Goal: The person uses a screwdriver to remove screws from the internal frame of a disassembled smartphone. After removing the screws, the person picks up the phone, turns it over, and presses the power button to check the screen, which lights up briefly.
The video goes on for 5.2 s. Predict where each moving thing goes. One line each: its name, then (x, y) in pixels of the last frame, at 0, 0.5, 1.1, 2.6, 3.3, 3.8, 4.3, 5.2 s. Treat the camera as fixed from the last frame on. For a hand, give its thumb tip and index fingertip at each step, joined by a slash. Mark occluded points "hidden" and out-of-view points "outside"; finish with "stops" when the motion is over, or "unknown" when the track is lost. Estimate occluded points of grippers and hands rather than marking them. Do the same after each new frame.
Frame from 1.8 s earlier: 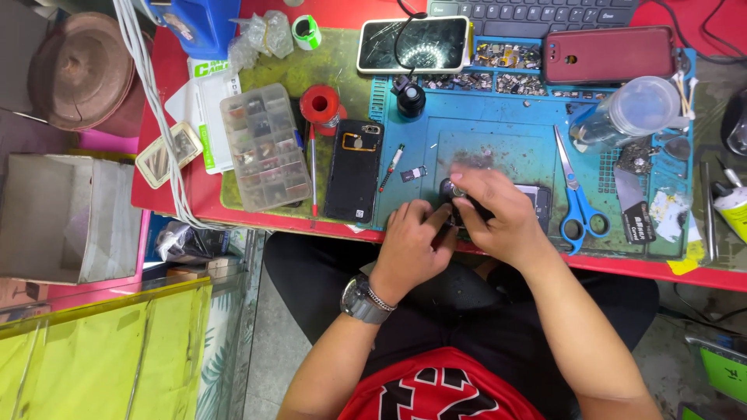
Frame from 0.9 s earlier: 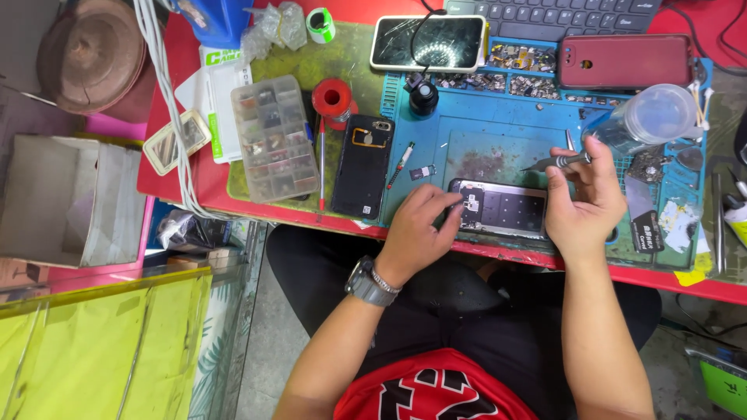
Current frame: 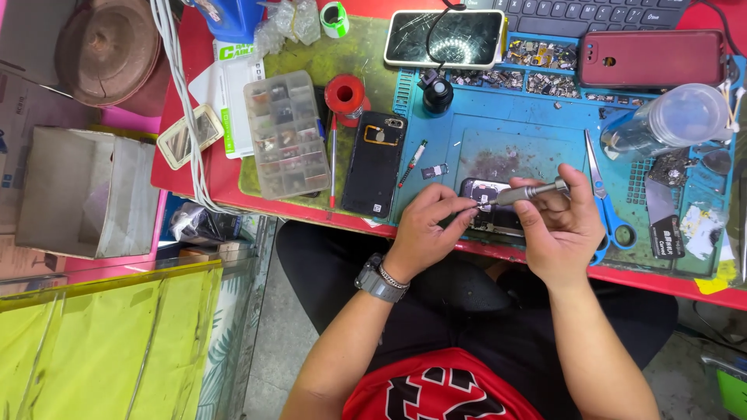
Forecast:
silver precision screwdriver: (525, 192) (501, 208) (521, 177) (505, 206) (604, 161) (583, 161) (580, 171) (507, 208)
left hand: (472, 210)/(476, 204) (472, 209)/(473, 206) (489, 238)/(468, 181) (484, 240)/(468, 181) (488, 234)/(470, 180) (488, 232)/(471, 182) (478, 218)/(473, 190) (470, 212)/(475, 207)
right hand: (520, 205)/(565, 166) (491, 217)/(519, 189) (512, 186)/(543, 155) (502, 201)/(499, 194) (599, 166)/(651, 142) (577, 167)/(621, 139) (573, 176)/(624, 149) (493, 218)/(528, 187)

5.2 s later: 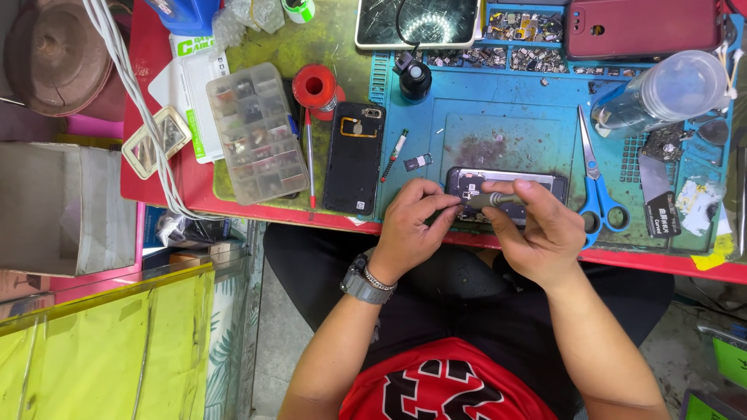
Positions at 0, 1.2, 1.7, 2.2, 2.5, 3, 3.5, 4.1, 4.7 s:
silver precision screwdriver: (493, 199) (481, 192) (482, 192) (479, 194) (480, 194) (475, 198) (476, 197) (463, 200) (466, 198)
right hand: (479, 210)/(513, 177) (473, 198)/(485, 174) (474, 198)/(487, 174) (472, 200)/(482, 177) (473, 200)/(483, 177) (472, 204)/(477, 184) (472, 203)/(478, 183) (472, 200)/(465, 191) (476, 199)/(472, 189)

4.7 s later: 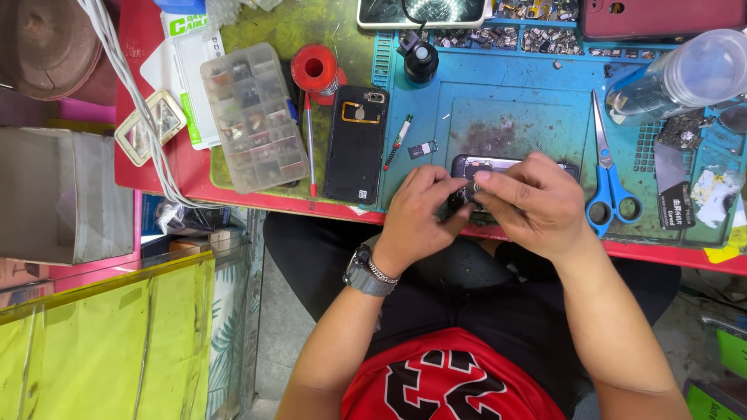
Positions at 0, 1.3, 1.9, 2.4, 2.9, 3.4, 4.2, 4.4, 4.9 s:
silver precision screwdriver: (474, 188) (601, 141) (530, 178) (521, 185) (504, 197) (621, 173) (621, 164) stops
left hand: (468, 207)/(466, 182) (470, 203)/(465, 182) (469, 203)/(471, 192) (466, 199)/(467, 197) (464, 198)/(466, 197) stops
right hand: (485, 188)/(481, 178) (595, 146)/(654, 114) (530, 185)/(567, 146) (513, 200)/(560, 157) (500, 208)/(537, 177) (616, 181)/(674, 155) (616, 170)/(665, 143) stops

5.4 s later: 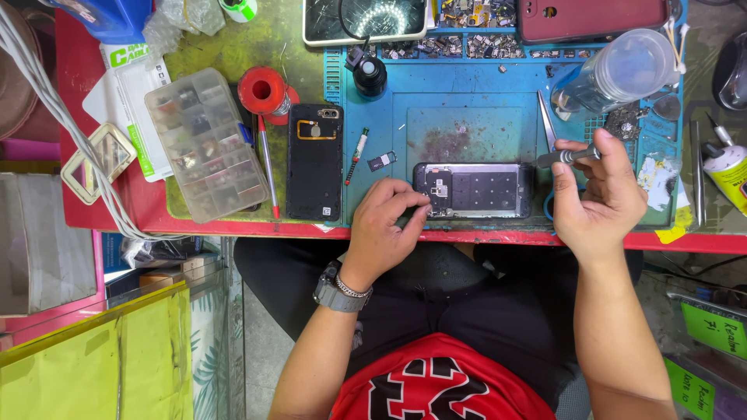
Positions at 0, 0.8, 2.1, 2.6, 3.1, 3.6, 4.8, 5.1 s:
silver precision screwdriver: (565, 156) (565, 156) (569, 155) (571, 155) (580, 148) (580, 148) (583, 149) (573, 153)
right hand: (563, 162)/(599, 132) (564, 161)/(602, 130) (565, 163)/(609, 131) (567, 163)/(614, 130) (582, 149)/(628, 123) (581, 150)/(626, 122) (581, 152)/(627, 123) (573, 159)/(615, 127)

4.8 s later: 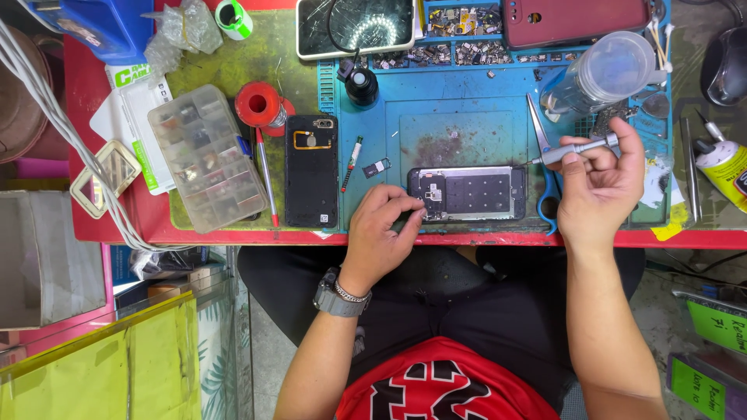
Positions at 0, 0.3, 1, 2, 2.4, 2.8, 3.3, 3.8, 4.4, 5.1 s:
silver precision screwdriver: (573, 149) (562, 154) (534, 159) (528, 163) (533, 163) (533, 162) (531, 162) (467, 217) (447, 222) (571, 202)
left hand: (418, 211)/(421, 204) (419, 210)/(422, 204) (419, 210)/(422, 204) (419, 211)/(422, 205) (419, 210)/(420, 204) (418, 209)/(419, 201) (417, 210)/(420, 203) (421, 215)/(421, 212) (425, 217)/(421, 216) (437, 221)/(429, 202)
right hand: (571, 152)/(615, 123) (562, 160)/(601, 128) (534, 163)/(542, 142) (532, 166)/(533, 148) (542, 168)/(542, 149) (539, 169)/(544, 146) (523, 169)/(539, 143) (464, 226)/(501, 199) (441, 228)/(454, 212) (563, 211)/(607, 188)

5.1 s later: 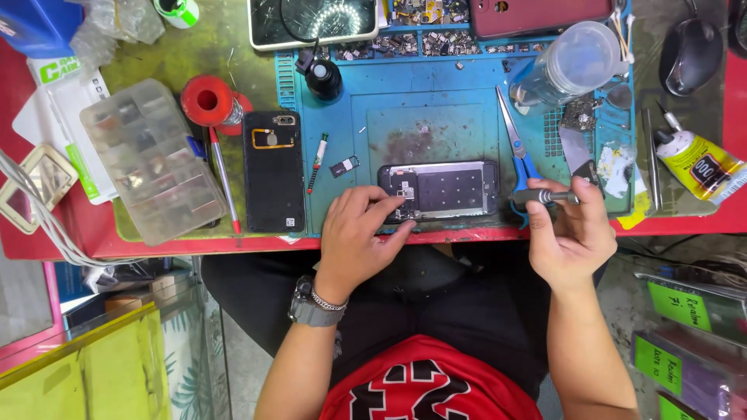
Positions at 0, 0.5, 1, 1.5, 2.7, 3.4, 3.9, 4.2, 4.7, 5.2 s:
silver precision screwdriver: (542, 196) (529, 210) (515, 216) (509, 220) (462, 178) (438, 205) (434, 211) (431, 211) (435, 216) (537, 178)
left hand: (410, 220)/(401, 201) (410, 219)/(399, 200) (409, 219)/(399, 200) (410, 221)/(399, 200) (400, 217)/(396, 200) (397, 217)/(392, 214) stops
right hand: (534, 205)/(576, 181) (523, 218)/(560, 194) (511, 224)/(533, 214) (514, 227)/(519, 216) (463, 187)/(492, 143) (433, 220)/(464, 178) (432, 221)/(459, 183) (428, 221)/(456, 184) (430, 230)/(470, 188) (533, 186)/(572, 156)

